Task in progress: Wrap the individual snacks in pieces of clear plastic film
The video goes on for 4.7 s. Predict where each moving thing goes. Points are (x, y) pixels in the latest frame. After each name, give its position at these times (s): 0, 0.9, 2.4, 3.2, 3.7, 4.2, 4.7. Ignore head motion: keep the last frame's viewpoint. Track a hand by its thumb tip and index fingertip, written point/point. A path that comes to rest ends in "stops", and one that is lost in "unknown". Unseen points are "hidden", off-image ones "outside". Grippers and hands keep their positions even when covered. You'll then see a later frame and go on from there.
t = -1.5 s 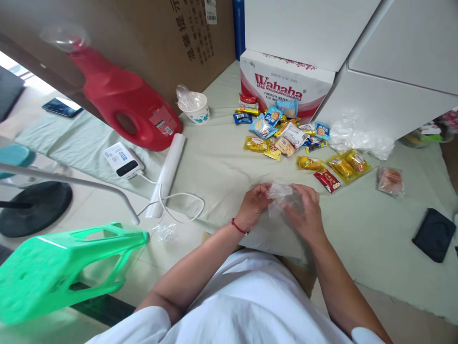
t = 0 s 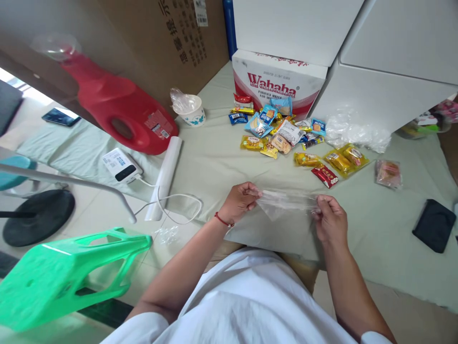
piece of clear plastic film: (286, 203) (276, 198) (279, 198) (282, 199) (281, 192) (282, 192) (274, 199)
white paper cup with plastic inside: (191, 110) (188, 107) (142, 163) stops
left hand: (266, 193)/(255, 191) (206, 118)/(197, 108) (151, 176)/(144, 161) (269, 181)/(261, 185) (257, 181)/(252, 184) (250, 181)/(243, 185) (247, 183)/(234, 168)
right hand: (317, 196)/(315, 200) (282, 200)/(279, 202) (286, 200)/(283, 201) (298, 191)/(297, 190) (320, 186)/(318, 189) (305, 182)/(305, 185) (305, 188)/(306, 192)

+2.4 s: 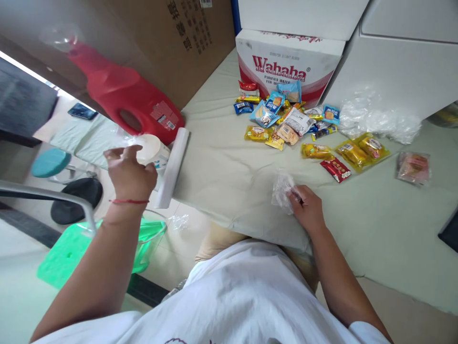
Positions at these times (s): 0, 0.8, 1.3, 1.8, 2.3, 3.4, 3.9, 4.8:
piece of clear plastic film: (283, 191) (286, 192) (285, 185) (285, 185) (277, 192) (269, 196) (283, 200) (277, 193)
left hand: (156, 166)/(149, 151) (273, 174)/(265, 177) (259, 173)/(254, 176) (250, 172)/(244, 177) (249, 175)/(237, 159) (257, 171)/(263, 172) (245, 161)/(244, 154) (256, 168)/(262, 165)
right hand: (290, 194)/(288, 195) (303, 185)/(303, 183) (329, 181)/(326, 183) (311, 175)/(312, 178) (311, 182)/(313, 186) (294, 170)/(287, 161) (324, 224)/(313, 216) (288, 147)/(290, 139)

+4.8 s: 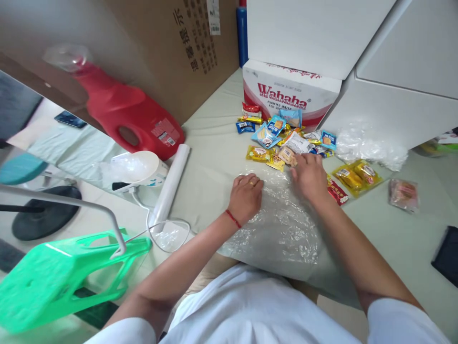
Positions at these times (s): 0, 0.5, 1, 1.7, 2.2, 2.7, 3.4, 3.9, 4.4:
piece of clear plastic film: (281, 220) (268, 229) stops
beige cracker packet: (287, 156) (278, 191) (272, 208) (274, 207) hidden hidden hidden hidden hidden
yellow packet with black stripe: (276, 163) (276, 163) (276, 163) (294, 162) (270, 213) (270, 208) (280, 162) (281, 183) (271, 209)
left hand: (259, 191)/(264, 188) (258, 193)/(260, 180) (257, 193)/(261, 180) (258, 194)/(260, 181) (258, 194)/(261, 181) (257, 194)/(260, 181) (256, 193)/(260, 181) (256, 193)/(260, 181) (241, 232)/(247, 216)
right hand: (290, 171)/(292, 162) (287, 198)/(281, 185) (276, 209)/(272, 195) (285, 166)/(289, 163) (268, 226)/(267, 198) (274, 215)/(268, 196) (278, 168)/(281, 151) (278, 191)/(272, 172) (286, 254)/(283, 235)

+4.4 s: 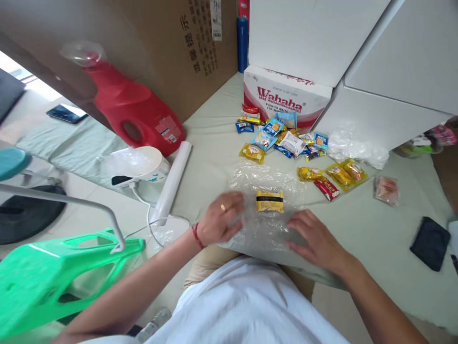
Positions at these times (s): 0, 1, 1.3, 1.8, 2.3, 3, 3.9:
piece of clear plastic film: (268, 212) (273, 191) (271, 192) (256, 188) (261, 200) (277, 197) (315, 199)
yellow packet with black stripe: (270, 201) (270, 201) (276, 200) (270, 198) (266, 201) (274, 199) (311, 199)
left hand: (243, 222)/(248, 206) (236, 180)/(243, 174) (270, 205)/(275, 199) (266, 205)/(268, 209) unknown
right hand: (285, 241)/(282, 224) (300, 180)/(302, 184) (276, 176)/(279, 174) (276, 204)/(262, 198) (271, 213)/(258, 207) (288, 199)/(283, 191) (325, 203)/(321, 199)

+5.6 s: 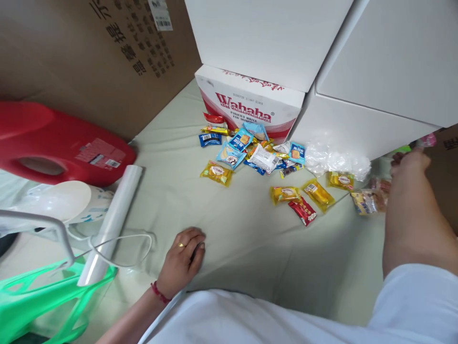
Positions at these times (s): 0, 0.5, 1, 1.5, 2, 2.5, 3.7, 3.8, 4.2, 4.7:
piece of clear plastic film: hidden (336, 165) (279, 222) (251, 229) (235, 242) (244, 249) (249, 241) (248, 244) (236, 254) (237, 253)
left hand: (202, 245)/(208, 240) (198, 248)/(205, 247) (232, 233)/(241, 230) (229, 230)/(229, 228) (228, 230)/(226, 233) (231, 234)/(230, 233) (225, 235)/(223, 230) (217, 224)/(222, 226) (232, 228)/(231, 231) (235, 252)/(236, 244)
right hand: (425, 136)/(401, 142) (342, 166)/(342, 162) (274, 233)/(278, 221) (271, 234)/(275, 225) (263, 232)/(264, 225) (251, 237)/(255, 238) (271, 246)/(271, 239) (270, 263)/(262, 260) (269, 284)/(255, 292) (244, 235)/(240, 233)

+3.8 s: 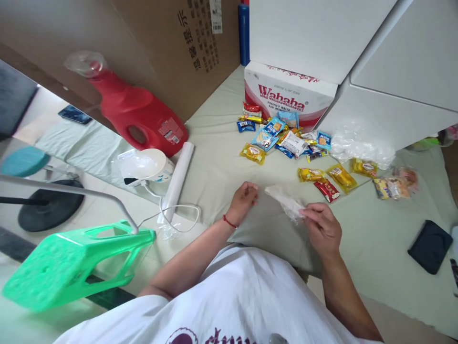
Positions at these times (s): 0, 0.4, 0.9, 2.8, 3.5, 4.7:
piece of clear plastic film: (286, 202) (274, 210) (274, 209) (281, 217) (272, 184) (274, 191)
left hand: (260, 186)/(259, 192) (272, 190)/(267, 196) (275, 207)/(272, 205) (271, 187)/(263, 187) unknown
right hand: (303, 216)/(298, 213) (302, 232)/(291, 236) (281, 196)/(277, 196) (286, 182)/(285, 183) (311, 174)/(311, 175) (280, 207)/(278, 194)

